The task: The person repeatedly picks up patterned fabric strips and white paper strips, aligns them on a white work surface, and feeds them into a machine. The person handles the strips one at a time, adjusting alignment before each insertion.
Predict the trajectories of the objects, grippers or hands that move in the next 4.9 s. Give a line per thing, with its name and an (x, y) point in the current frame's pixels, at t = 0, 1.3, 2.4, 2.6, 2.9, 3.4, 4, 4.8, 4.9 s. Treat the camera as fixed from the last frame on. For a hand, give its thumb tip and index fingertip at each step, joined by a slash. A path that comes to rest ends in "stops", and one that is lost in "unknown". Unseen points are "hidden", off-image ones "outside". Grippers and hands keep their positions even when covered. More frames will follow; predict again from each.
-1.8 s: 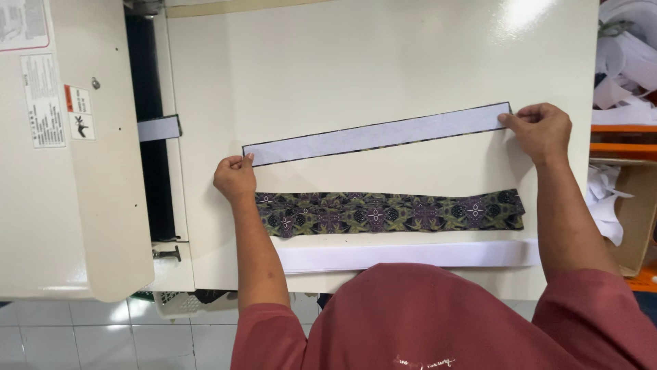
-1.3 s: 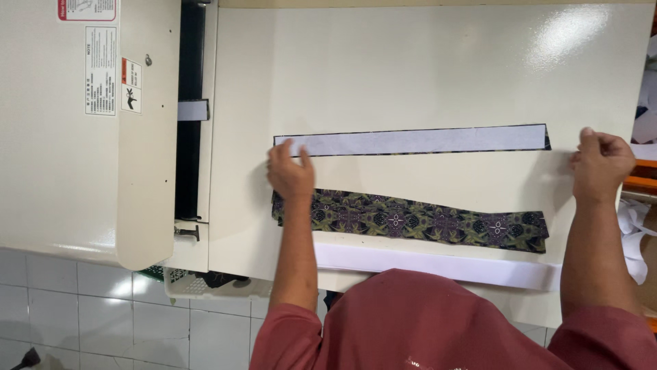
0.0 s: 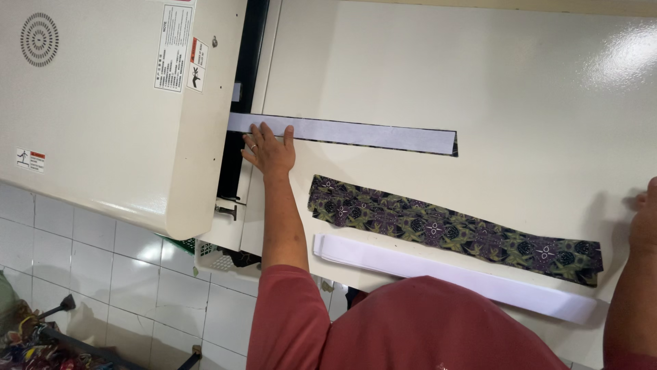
white paper strip: (342, 133) (295, 134) stops
patterned fabric strip: (342, 143) (296, 144) stops
patterned fabric strip: (443, 229) (422, 231) (402, 247) (416, 233) (432, 189) (434, 182) (445, 187) stops
white paper strip: (452, 277) (452, 277) (452, 277) (452, 277) (452, 277) (452, 277) (432, 276) (444, 280) (446, 274)
left hand: (290, 128)/(261, 124) (317, 193)/(317, 199) (342, 197)/(342, 191) (313, 177)/(310, 180) (310, 158)/(308, 158) (350, 172)/(321, 154) (392, 246)/(383, 230) (333, 258)/(328, 250) (323, 242)/(321, 235)
right hand: outside/(641, 184) (552, 232)/(561, 230) (474, 244)/(485, 245) (535, 242)/(548, 243) (565, 218)/(580, 216) (523, 222)/(557, 197) (462, 293)/(472, 274) (527, 302)/(538, 290) (539, 305)/(549, 295)

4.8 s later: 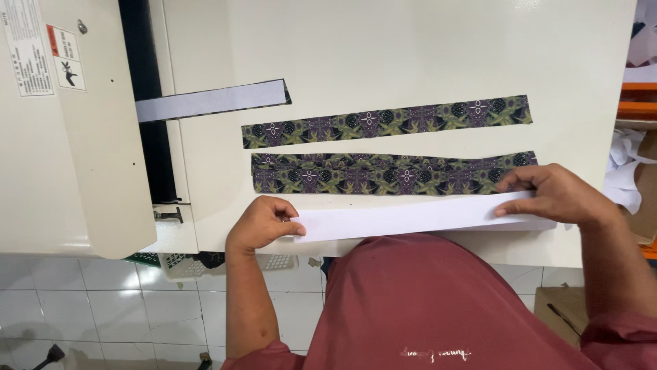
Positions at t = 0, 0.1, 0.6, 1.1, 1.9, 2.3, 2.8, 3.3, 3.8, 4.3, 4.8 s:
patterned fabric strip: (386, 122) (386, 122) (386, 122) (386, 122) (386, 122) (386, 122) (386, 122) (389, 131) (337, 130) (266, 131) (260, 128)
white paper strip: (416, 217) (416, 211) (394, 121) (392, 116) (389, 120) (389, 118) (388, 120) (388, 120) (334, 119) (265, 118) (258, 116)
left hand: (302, 229)/(296, 223) (287, 216)/(284, 210) (246, 136)/(241, 131) (253, 131)/(246, 136) (254, 138)/(245, 144) (252, 137)/(245, 142) (253, 137)/(243, 142) (260, 134)/(246, 130) (302, 130)/(266, 124) (233, 121)/(200, 124) (221, 119)/(190, 124)
right hand: (497, 214)/(504, 199) (508, 213)/(515, 201) (529, 109)/(529, 110) (517, 105)/(529, 110) (521, 109)/(531, 106) (517, 113)/(530, 110) (517, 109)/(532, 106) (550, 102)/(560, 104) (565, 109)/(571, 104) (567, 103)/(571, 100) (571, 103)/(576, 103)

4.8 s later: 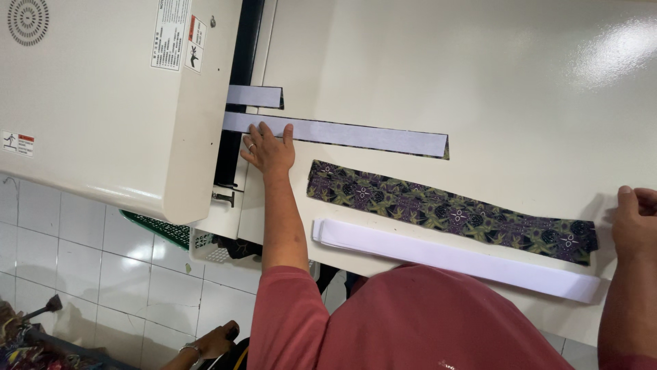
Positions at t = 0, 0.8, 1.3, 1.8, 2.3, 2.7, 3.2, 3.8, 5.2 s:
patterned fabric strip: (446, 214) (442, 215) (436, 217) (445, 216) (505, 262) (482, 261) (456, 205) (508, 134) (508, 134)
white paper strip: (452, 259) (452, 259) (452, 259) (452, 259) (452, 259) (452, 259) (452, 259) (452, 259) (490, 155)
left hand: (289, 126)/(260, 124) (321, 192)/(306, 189) (333, 190)/(321, 190) (397, 209)/(385, 199) (437, 260)/(431, 247) (306, 258)/(301, 249) (284, 183)/(279, 178) (362, 137)/(351, 121) (326, 126)/(325, 120)
right hand: (626, 196)/(631, 197) (576, 245)/(604, 246) (562, 245)/(576, 243) (584, 245)/(583, 237) (626, 302)/(608, 300) (634, 291)/(649, 274) (610, 231)/(625, 214) (567, 204)/(577, 197) (645, 191)/(645, 191)

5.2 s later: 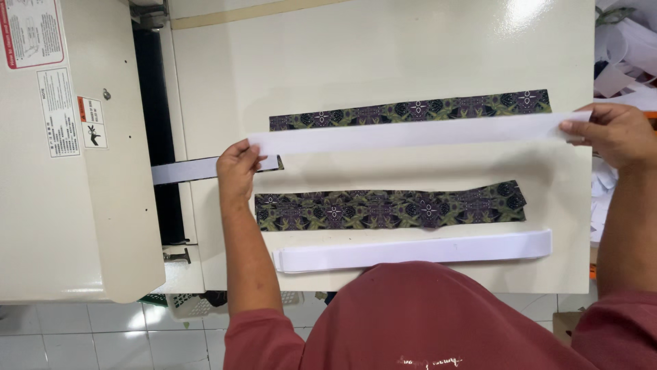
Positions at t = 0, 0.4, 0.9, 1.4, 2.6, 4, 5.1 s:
patterned fabric strip: (409, 110) (409, 110) (409, 110) (409, 110) (413, 116) (254, 123) (230, 137)
white paper strip: (416, 134) (419, 111) (422, 104) (431, 103) (413, 105) (252, 113) (229, 128)
patterned fabric strip: (390, 210) (390, 210) (390, 210) (390, 210) (390, 210) (390, 210) (374, 208)
left hand: (258, 149)/(256, 143) (280, 127)/(271, 128) (281, 125)/(273, 129) (284, 126)/(276, 129) (277, 124)/(268, 123) (242, 123)/(210, 125) (274, 213)/(264, 215)
right hand: (562, 128)/(563, 126) (542, 104)/(554, 105) (541, 99)/(554, 105) (548, 108)/(558, 106) (558, 105)/(573, 108) (570, 121)/(565, 129) (497, 198)/(513, 189)

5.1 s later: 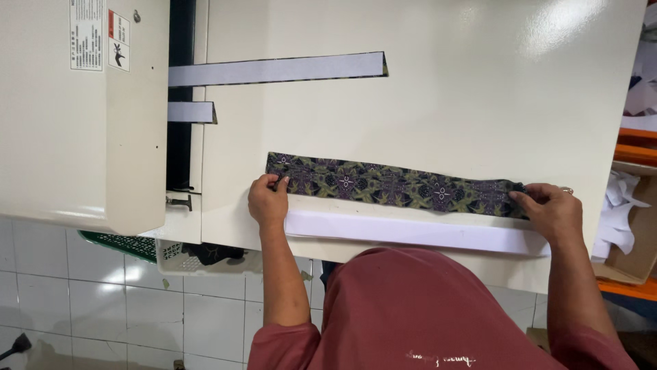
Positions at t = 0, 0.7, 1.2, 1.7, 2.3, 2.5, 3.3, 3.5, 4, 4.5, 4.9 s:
patterned fabric strip: (395, 186) (398, 189) (402, 188) (380, 158) (400, 138) (403, 143) stops
white paper strip: (413, 232) (413, 232) (413, 232) (413, 232) (413, 232) (413, 232) (410, 235) (412, 236) (401, 199) (406, 139) (404, 136)
left hand: (288, 180)/(277, 181) (277, 178)/(273, 182) (293, 175)/(293, 172) (246, 134)/(250, 144) (313, 144)/(285, 130) (317, 152)/(294, 138) (396, 242)/(390, 212) (339, 228)/(330, 217) (252, 172)/(251, 171) (270, 131)/(263, 132) (272, 130)/(265, 134)
right hand: (512, 195)/(528, 190) (528, 201)/(532, 200) (448, 194)/(459, 166) (506, 172)/(505, 170) (473, 169)/(498, 144) (456, 197)/(463, 186) (438, 236)/(439, 232) (457, 233)/(460, 230) (527, 228)/(536, 227) (528, 148)/(530, 157) (525, 142)/(530, 150)

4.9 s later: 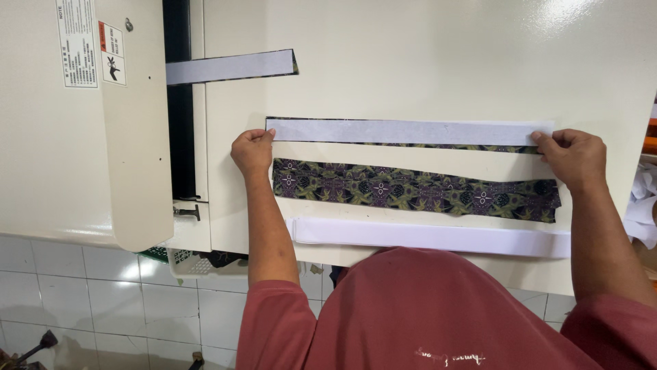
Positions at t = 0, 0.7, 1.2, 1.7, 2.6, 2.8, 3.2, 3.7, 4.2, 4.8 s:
patterned fabric strip: (404, 146) (404, 146) (404, 146) (404, 146) (404, 146) (404, 146) (421, 146) (396, 144) (299, 129) (289, 125)
white paper strip: (409, 132) (408, 133) (408, 135) (411, 132) (408, 139) (399, 137) (402, 139) (392, 133) (299, 116) (289, 113)
left hand: (272, 131)/(265, 135) (274, 129)/(264, 141) (281, 130)/(267, 132) (276, 127)/(267, 128) (279, 136)/(270, 137) (280, 136)/(270, 135) (280, 133)/(271, 131) (378, 149)/(343, 127) (285, 120)/(250, 112) (282, 117)/(245, 111)
right hand: (537, 134)/(543, 142) (535, 139)/(545, 143) (537, 140)/(545, 144) (541, 138)/(553, 142) (544, 144)/(554, 141) (543, 146)/(555, 142) (545, 150)/(558, 149) (577, 150)/(583, 148) (585, 154)/(590, 149) (587, 152)/(596, 148)

